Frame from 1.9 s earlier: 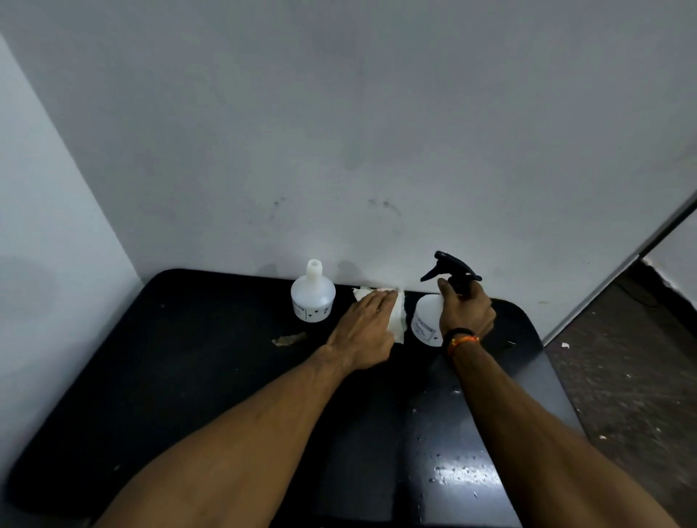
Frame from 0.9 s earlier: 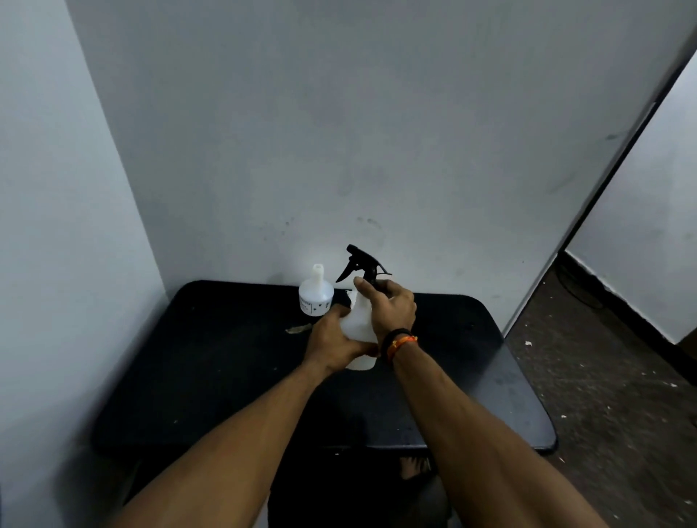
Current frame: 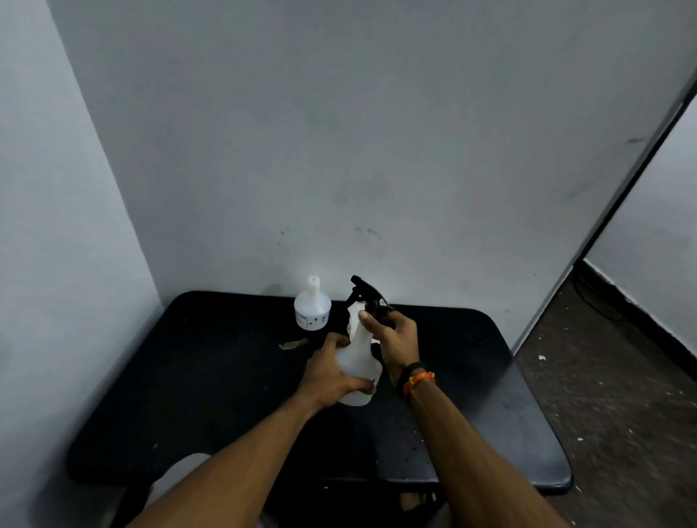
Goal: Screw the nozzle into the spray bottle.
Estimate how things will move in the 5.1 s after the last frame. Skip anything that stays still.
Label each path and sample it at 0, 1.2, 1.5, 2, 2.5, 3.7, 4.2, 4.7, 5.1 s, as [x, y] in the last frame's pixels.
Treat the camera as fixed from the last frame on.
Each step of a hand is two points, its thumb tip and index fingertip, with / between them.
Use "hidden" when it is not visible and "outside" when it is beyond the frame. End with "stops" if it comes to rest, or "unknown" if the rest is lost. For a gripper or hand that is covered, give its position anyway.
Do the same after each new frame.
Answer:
white plastic spray bottle: [358, 368] [352, 324] [382, 321] [423, 303] [440, 297] [411, 292] stops
white plastic spray bottle: [313, 308] [313, 308] [313, 308] [313, 308] [313, 308] [313, 308] [317, 306] [328, 340] [336, 350]
black trigger nozzle with tube: [369, 295] [422, 304] [428, 302] [458, 294] [464, 294] [382, 291] [380, 292] [403, 271] [430, 263]
left hand: [375, 389]/[351, 345] [352, 385]/[335, 343] [383, 380]/[363, 342] [424, 353]/[395, 314] [437, 339]/[418, 306] [313, 319]/[300, 328] [329, 322]/[312, 301] [339, 363]/[317, 331] [356, 373]/[325, 339]
right hand: [360, 314]/[363, 315] [418, 308]/[414, 310] [423, 307]/[421, 307] [450, 299]/[449, 299] [455, 299]/[454, 300] [378, 301]/[376, 302] [371, 305]/[376, 303] [396, 285]/[393, 283] [418, 280]/[417, 272]

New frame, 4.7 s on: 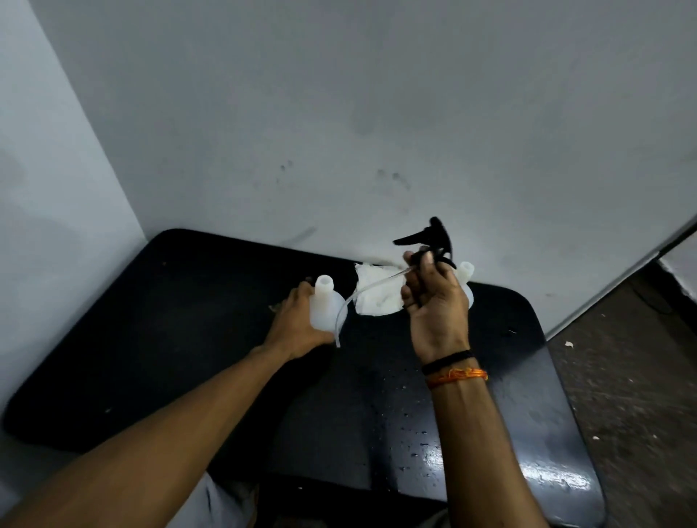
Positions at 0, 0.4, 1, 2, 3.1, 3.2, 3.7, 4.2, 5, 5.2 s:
white plastic spray bottle: [327, 309] [333, 325] [336, 328] [361, 318] [382, 309] stops
black trigger nozzle with tube: [435, 238] [477, 231] [445, 222] [382, 220] [424, 227] stops
left hand: [336, 339]/[314, 298] [355, 358]/[322, 310] [352, 361]/[328, 304] [375, 352]/[359, 290] [391, 345]/[386, 287] stops
right hand: [422, 257]/[418, 254] [455, 253]/[454, 242] [425, 252]/[426, 236] [382, 255]/[376, 245] [425, 251]/[413, 243] [419, 253]/[412, 246] [409, 247]/[404, 236] [398, 256]/[409, 250] [411, 255]/[397, 246] [407, 254]/[399, 247]

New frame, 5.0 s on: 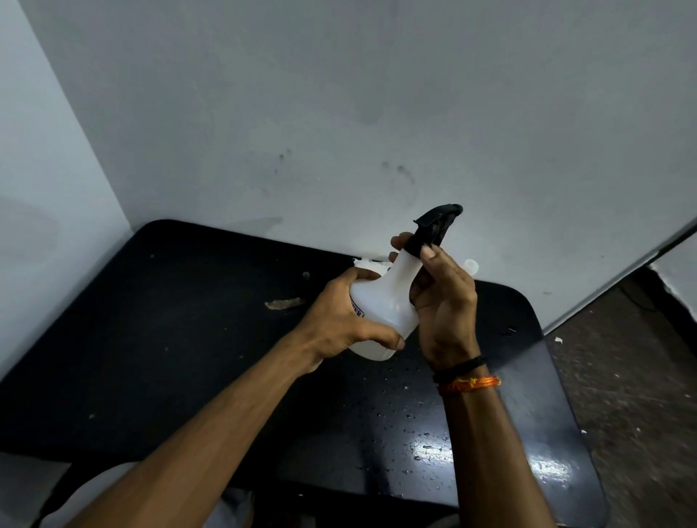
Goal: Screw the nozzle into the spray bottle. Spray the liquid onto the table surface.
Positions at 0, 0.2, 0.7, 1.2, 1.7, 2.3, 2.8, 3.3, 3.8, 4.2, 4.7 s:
white plastic spray bottle: [384, 307] [387, 307] [391, 315] [391, 310] [389, 306] [377, 296] [396, 322] [391, 341] [422, 391] [436, 415] [468, 453]
black trigger nozzle with tube: [435, 225] [439, 224] [448, 228] [451, 227] [452, 227] [431, 224] [463, 254] [448, 265] [412, 291] [399, 318] [421, 352]
left hand: [403, 345]/[387, 281] [406, 346]/[392, 282] [399, 351]/[404, 295] [404, 351]/[397, 288] [408, 346]/[389, 272] [399, 338]/[370, 265] [411, 368]/[386, 285] [411, 390]/[376, 291] [308, 356]/[308, 314] [292, 356]/[294, 326] [289, 352]/[293, 327]
right hand: [424, 253]/[407, 242] [420, 251]/[409, 244] [425, 250]/[400, 244] [420, 251]/[407, 249] [421, 247]/[410, 245] [420, 235]/[440, 239] [424, 254]/[438, 247] [421, 259]/[421, 261] [389, 295]/[389, 306] [382, 331]/[384, 334] [406, 365]/[411, 375]

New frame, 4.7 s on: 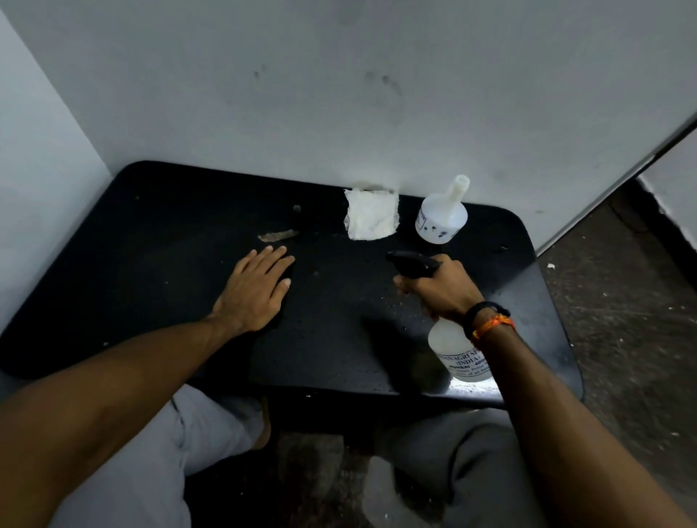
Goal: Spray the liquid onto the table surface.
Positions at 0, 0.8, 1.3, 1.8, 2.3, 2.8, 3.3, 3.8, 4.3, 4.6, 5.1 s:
white plastic spray bottle: [458, 347] [481, 373] [473, 365] [481, 375] [519, 390] [501, 379] [468, 362] [438, 368] [483, 375] [468, 360] [406, 314]
black trigger nozzle with tube: [413, 263] [444, 284] [433, 279] [422, 320] [465, 313] [473, 286] [433, 275] [381, 305] [429, 304] [430, 272] [414, 226]
right hand: [398, 277]/[404, 286] [424, 290]/[442, 296] [412, 284]/[423, 288] [405, 334]/[430, 343] [459, 327]/[472, 328] [462, 298]/[475, 295] [414, 282]/[428, 281] [361, 317]/[375, 316] [414, 319]/[423, 320] [413, 283]/[426, 284] [385, 232]/[392, 238]

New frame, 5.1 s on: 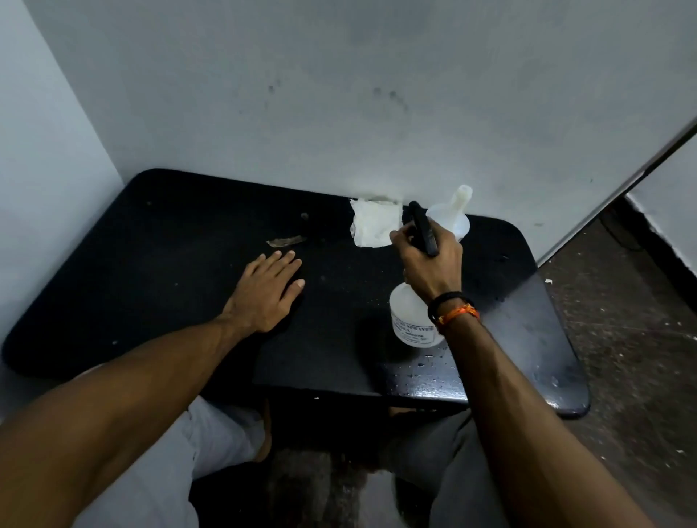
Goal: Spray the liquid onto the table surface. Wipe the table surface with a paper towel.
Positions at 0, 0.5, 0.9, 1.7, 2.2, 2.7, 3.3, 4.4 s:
white plastic spray bottle: [415, 315] [377, 291] [362, 273] [312, 215] [300, 202] stops
black trigger nozzle with tube: [423, 230] [400, 216] [379, 210] [313, 160] [303, 143] stops
white paper towel sheet: [376, 222] [376, 222] [376, 222] [376, 222] [376, 222] [376, 222] [376, 215] [398, 228]
left hand: [299, 280]/[297, 259] [383, 310]/[360, 253] [386, 299]/[360, 245] [328, 239]/[301, 204] [307, 234]/[298, 234] [348, 255]/[348, 235] [346, 257]/[347, 237] [358, 262]/[367, 240]
right hand: [395, 234]/[402, 240] [371, 200]/[381, 220] [336, 215]/[366, 206] [366, 270]/[377, 259] [374, 260]/[376, 256] [368, 237]/[365, 238] [369, 233]/[367, 234] [420, 215]/[413, 205]

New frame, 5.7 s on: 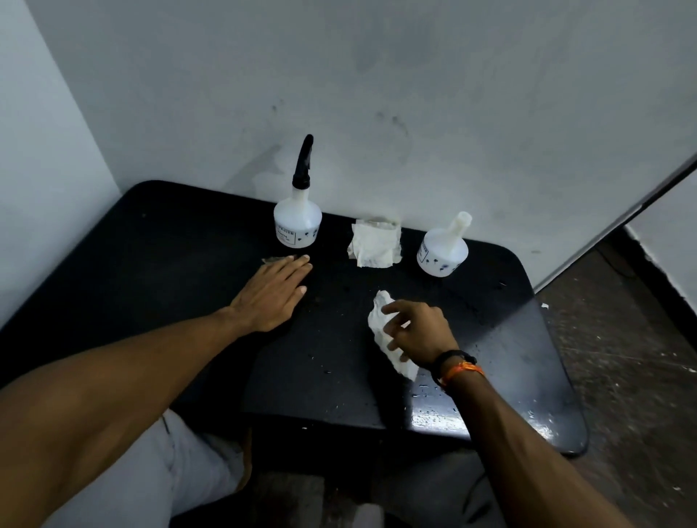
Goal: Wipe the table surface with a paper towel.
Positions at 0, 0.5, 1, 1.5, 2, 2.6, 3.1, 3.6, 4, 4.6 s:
white paper towel sheet: [390, 335] [384, 323] [399, 300] [325, 338] [297, 337] [338, 329] [412, 364] [339, 369] [453, 346] [390, 325]
left hand: [304, 287]/[309, 262] [284, 311]/[288, 282] [284, 310]/[288, 282] [282, 310]/[288, 281] [282, 309]/[288, 280] [282, 310]/[288, 282] [282, 310]/[288, 282] [282, 311]/[286, 283] [308, 316]/[296, 282] [307, 315]/[299, 282]
right hand: [394, 336]/[381, 314] [389, 341]/[370, 310] [394, 331]/[395, 289] [331, 383]/[314, 330] [279, 384]/[283, 326] [313, 365]/[328, 314] [389, 374]/[416, 355] [328, 397]/[331, 361] [434, 355]/[456, 336] [377, 343]/[386, 316]

